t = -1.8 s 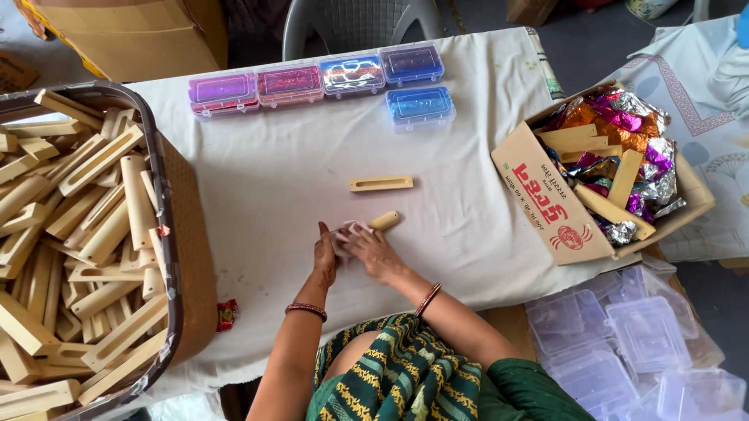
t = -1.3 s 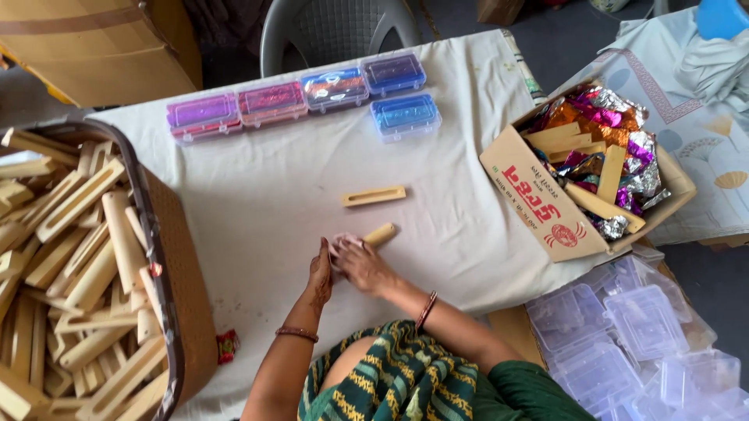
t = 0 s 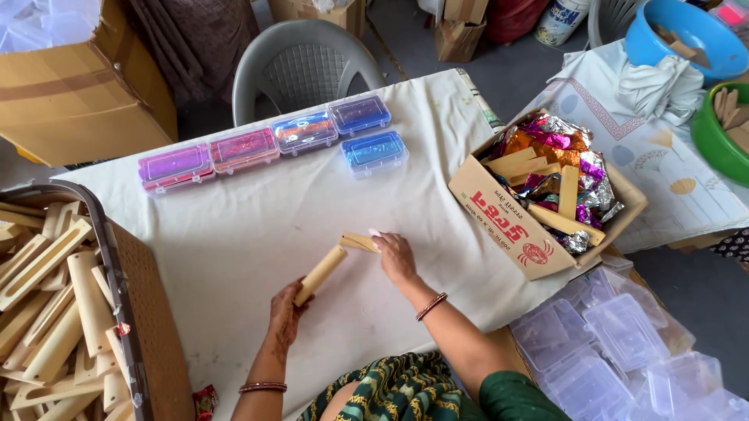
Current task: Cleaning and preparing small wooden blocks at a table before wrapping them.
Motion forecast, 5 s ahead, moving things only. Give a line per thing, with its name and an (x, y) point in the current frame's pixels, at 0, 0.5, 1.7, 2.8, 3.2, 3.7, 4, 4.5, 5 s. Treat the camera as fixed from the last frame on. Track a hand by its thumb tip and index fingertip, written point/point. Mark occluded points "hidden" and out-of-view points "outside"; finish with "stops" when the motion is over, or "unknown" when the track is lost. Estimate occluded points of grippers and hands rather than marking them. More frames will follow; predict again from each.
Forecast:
small pale pink cloth: (376, 235) (347, 271) (348, 248) (349, 239) (350, 267) (358, 254) (374, 255) (352, 286) (343, 256)
slotted wooden block: (320, 275) (333, 285) (322, 272) (341, 289) (338, 287) (333, 276) (326, 273) (334, 263) (337, 270)
slotted wooden block: (366, 243) (375, 250) (375, 250) (375, 250) (375, 250) (375, 250) (365, 249) (341, 264) (340, 274)
left hand: (297, 281)/(304, 276) (317, 298)/(323, 292) (312, 284)/(315, 272) (331, 279)/(341, 274) (320, 284)/(333, 282) (315, 285)/(323, 281) (312, 285)/(316, 277) (340, 296)/(330, 272) (337, 288)/(331, 270)
right hand: (378, 246)/(367, 238) (345, 276)/(339, 266) (342, 252)/(346, 250) (346, 244)/(346, 228) (353, 280)/(342, 270) (359, 260)/(356, 256) (378, 264)/(375, 245) (354, 281)/(346, 272) (349, 266)/(343, 248)

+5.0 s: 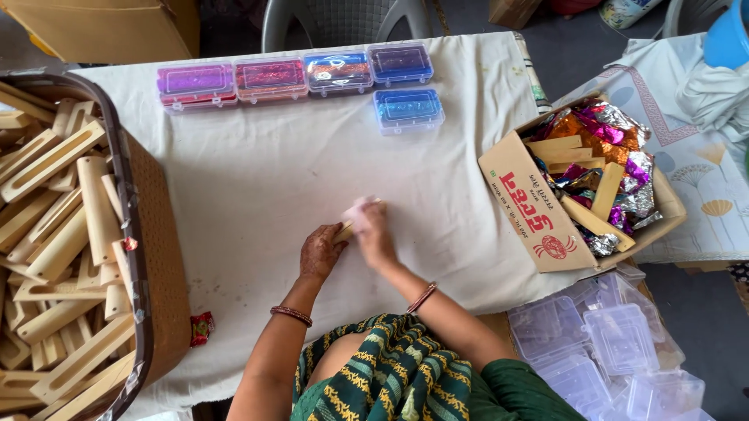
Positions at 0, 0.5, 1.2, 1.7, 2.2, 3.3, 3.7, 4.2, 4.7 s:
small pale pink cloth: (359, 213) (353, 207) (343, 222) (343, 219) (384, 203) (360, 217) (364, 209) (375, 207) (383, 227)
slotted wooden block: (351, 226) (355, 210) (371, 201) (371, 191) (385, 197) (385, 252) (386, 242) (397, 249) (400, 222)
slotted wooden block: (355, 230) (349, 234) (363, 224) (363, 221) (371, 225) (365, 238) (363, 243) (364, 226) (340, 234)
left hand: (346, 244)/(343, 224) (335, 254)/(327, 224) (332, 247)/(312, 215) (332, 250)/(312, 216) (357, 240)/(353, 216) (343, 229)/(357, 240) (332, 226)/(342, 221) (359, 234)/(360, 230) (341, 247)/(336, 227)
right hand: (363, 225)/(361, 204) (363, 217)/(351, 206) (326, 253)/(319, 234) (338, 234)/(330, 235) (373, 219)/(372, 208) (347, 234)/(349, 222) (364, 221)/(359, 213) (383, 203)/(378, 201) (382, 224)/(390, 202)

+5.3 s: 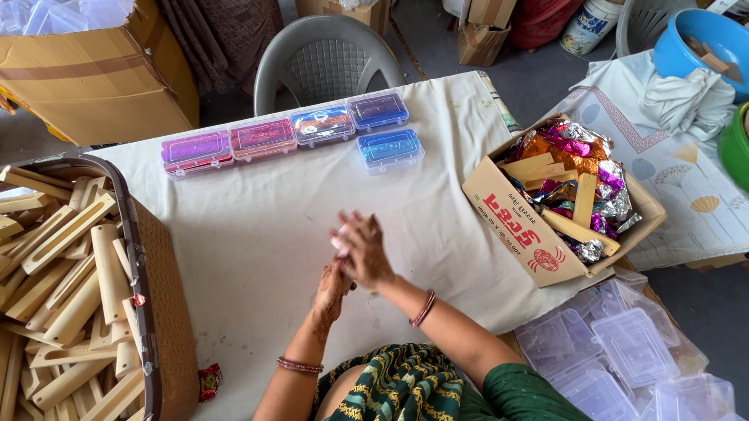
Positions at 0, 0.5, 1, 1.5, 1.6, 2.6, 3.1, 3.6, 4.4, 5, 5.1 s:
small pale pink cloth: (341, 244) (340, 241) (342, 237) (323, 254) (334, 246) (357, 264) (344, 268) (322, 259) (370, 221) (372, 217) (354, 225)
slotted wooden block: (367, 248) (351, 265) (351, 265) (351, 265) (351, 265) (315, 260) (276, 264) (317, 224) (321, 207) (328, 205) (328, 205)
slotted wooden block: (343, 269) (342, 276) (344, 272) (333, 271) (342, 270) (325, 257) (321, 271) (349, 254) stops
left hand: (331, 258)/(344, 250) (320, 252)/(341, 258) (318, 251)/(345, 258) (330, 257)/(341, 247) (332, 258)/(344, 248) (329, 263)/(320, 254) (313, 273)/(302, 240) (330, 285)/(320, 261) (333, 278)/(300, 252) (334, 280)/(308, 251) (335, 280)/(308, 251)
right hand: (333, 256)/(332, 230) (339, 246)/(338, 233) (342, 242)/(341, 231) (324, 283)/(319, 255) (334, 260)/(330, 239) (351, 272)/(356, 253) (355, 277)/(339, 256) (339, 262)/(322, 250) (364, 229)/(368, 219) (361, 231)/(368, 219) (346, 232)/(349, 217)

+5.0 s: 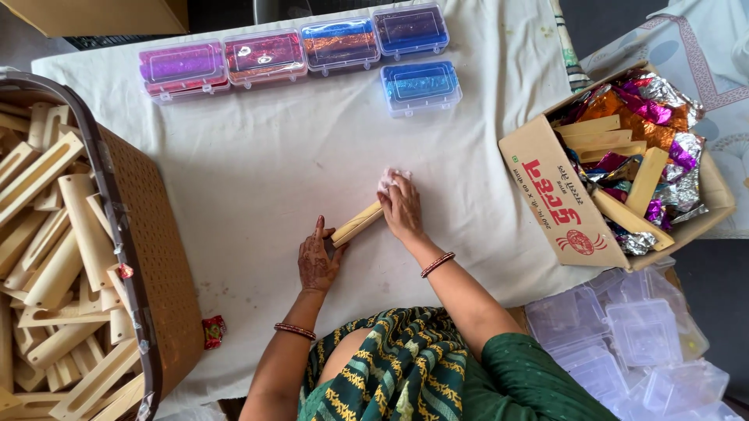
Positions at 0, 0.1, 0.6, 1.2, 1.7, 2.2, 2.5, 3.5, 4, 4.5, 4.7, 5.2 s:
small pale pink cloth: (391, 181) (370, 190) (367, 185) (352, 199) (336, 220) (380, 193) (379, 177) (379, 189) (331, 242) (341, 232) (348, 233) (330, 258)
slotted wooden block: (357, 221) (356, 222) (355, 218) (351, 227) (367, 212) (379, 223) (370, 216) (367, 255) (365, 225) (356, 239) (350, 253) (361, 229)
left hand: (345, 247)/(319, 217) (346, 246)/(319, 217) (342, 246)/(323, 220) (339, 249)/(332, 227) (338, 249)/(331, 231) (375, 236)/(373, 208) (355, 218)/(359, 207) (354, 226)/(367, 221) (337, 219)/(353, 212) (345, 226)/(355, 219) (352, 228)/(360, 232) (343, 226)/(355, 218)
right hand: (378, 196)/(387, 183) (361, 198)/(366, 181) (367, 195)/(368, 183) (351, 220)/(346, 198) (351, 226)/(330, 215) (377, 205)/(382, 195) (380, 194)/(381, 184) (383, 198)/(383, 186) (334, 252)/(326, 223) (342, 240)/(341, 233) (351, 226)/(351, 216) (332, 266)/(327, 244)

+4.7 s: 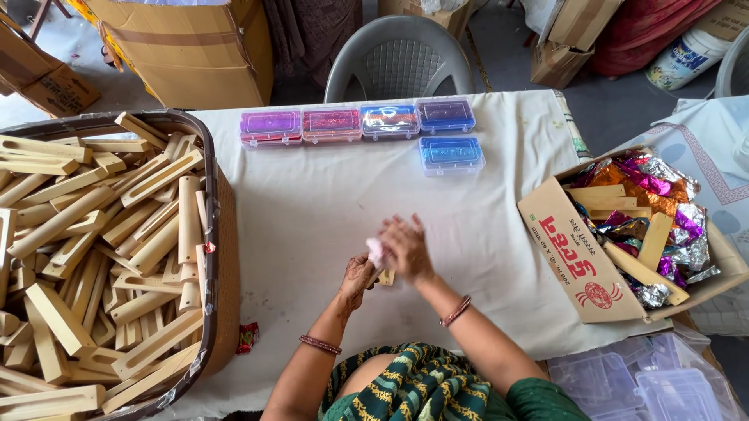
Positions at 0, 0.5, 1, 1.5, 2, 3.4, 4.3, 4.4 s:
small pale pink cloth: (376, 250) (359, 265) (359, 247) (407, 222) (405, 218) (368, 250) (382, 235) (364, 254)
slotted wooden block: (377, 262) (388, 242) (388, 237) (383, 255) (388, 255) (355, 254) stops
slotted wooden block: (390, 257) (390, 257) (390, 257) (390, 257) (390, 257) (378, 271) (373, 257) (380, 247)
left hand: (378, 253)/(384, 259) (371, 250)/(381, 246) (372, 251)/(385, 244) (378, 265)/(385, 250) (383, 260)/(391, 260) (366, 251)/(381, 248) (367, 250)/(376, 250) (363, 251)/(374, 247)
right hand: (379, 245)/(380, 235) (360, 274)/(358, 252) (357, 264)/(346, 257) (416, 218)/(418, 218) (410, 216)/(411, 211) (368, 261)/(368, 237) (384, 246)/(388, 236) (363, 274)/(361, 250)

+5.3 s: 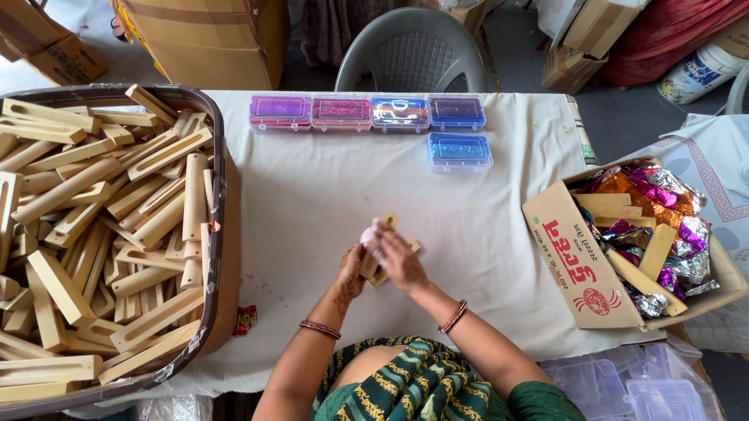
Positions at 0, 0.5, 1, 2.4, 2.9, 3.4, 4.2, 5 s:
small pale pink cloth: (371, 236) (374, 239) (391, 228) (423, 240) (395, 252) (371, 258) (411, 209) (395, 245)
slotted wooden block: (377, 249) (384, 239) (381, 258) (399, 252) (396, 263) (400, 242) (394, 251) (369, 246)
slotted wooden block: (394, 264) (394, 264) (394, 264) hidden hidden (404, 245) (397, 254) (370, 253)
left hand: (361, 241)/(373, 235) (378, 244)/(382, 235) (382, 245)/(391, 245) (399, 265)/(390, 250) (401, 281)/(398, 261) (388, 248)/(395, 252) (382, 247)/(394, 247) (364, 255)/(357, 234)
right hand: (372, 250)/(370, 234) (380, 244)/(387, 238) (387, 244)/(391, 231) (433, 232)/(434, 227) (394, 257)/(395, 250) (375, 272)/(376, 252) (428, 208)/(416, 211) (401, 252)/(395, 241)

